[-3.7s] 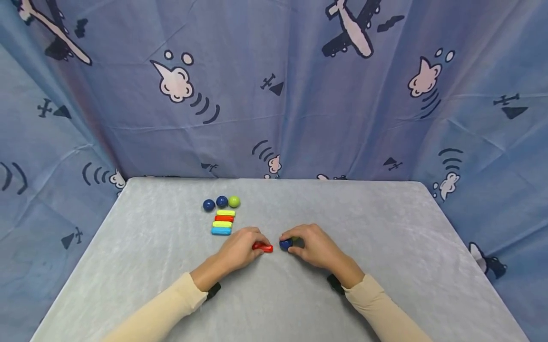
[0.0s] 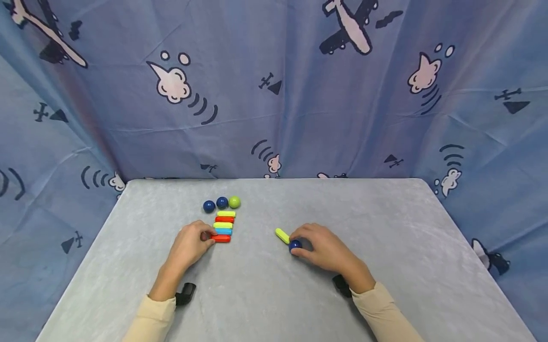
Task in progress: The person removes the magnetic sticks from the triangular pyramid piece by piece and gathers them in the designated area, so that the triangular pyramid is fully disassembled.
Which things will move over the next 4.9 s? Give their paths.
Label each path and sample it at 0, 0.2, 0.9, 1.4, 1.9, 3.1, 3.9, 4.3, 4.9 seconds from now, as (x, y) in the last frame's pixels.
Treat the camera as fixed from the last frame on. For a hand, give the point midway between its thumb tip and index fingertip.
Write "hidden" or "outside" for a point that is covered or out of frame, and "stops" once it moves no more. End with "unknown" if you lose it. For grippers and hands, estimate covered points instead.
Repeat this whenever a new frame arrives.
yellow-green magnetic stick: (283, 236) (283, 235) (278, 245) (277, 247) stops
left hand: (226, 238) (226, 238) (225, 238) (224, 238) (251, 238) (289, 247) stops

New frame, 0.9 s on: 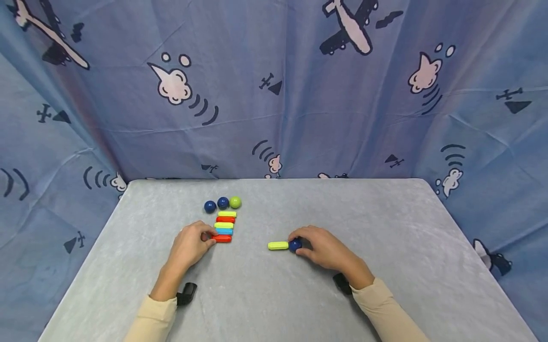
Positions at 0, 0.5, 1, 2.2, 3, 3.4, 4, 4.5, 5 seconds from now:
yellow-green magnetic stick: (278, 245) (278, 247) (276, 247) (276, 247) (278, 247) (277, 248) (276, 249) (266, 246) (235, 237)
left hand: (226, 238) (225, 238) (252, 238) (290, 247) (291, 248) (291, 248) (287, 249) (275, 247) (243, 239)

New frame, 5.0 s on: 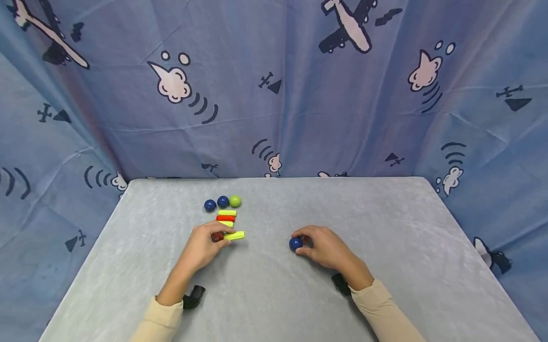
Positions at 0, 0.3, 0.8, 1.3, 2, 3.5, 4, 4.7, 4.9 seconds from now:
yellow-green magnetic stick: (235, 236) (223, 234) (219, 238) (217, 241) stops
dark blue magnetic ball: (295, 244) (296, 243) (296, 244) (296, 243) (296, 243) hidden (295, 244) (284, 235) (279, 232)
left hand: (243, 238) (231, 236) (225, 238) (223, 241) stops

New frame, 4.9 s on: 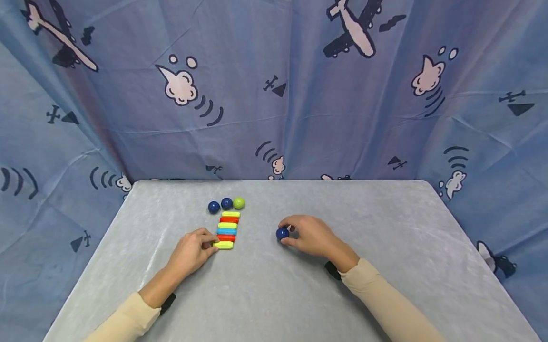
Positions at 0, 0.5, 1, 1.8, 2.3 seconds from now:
dark blue magnetic ball: (283, 234) (269, 221) (257, 210) (251, 208) (250, 207)
right hand: (290, 235) (276, 223) (264, 211) (257, 208) (257, 207)

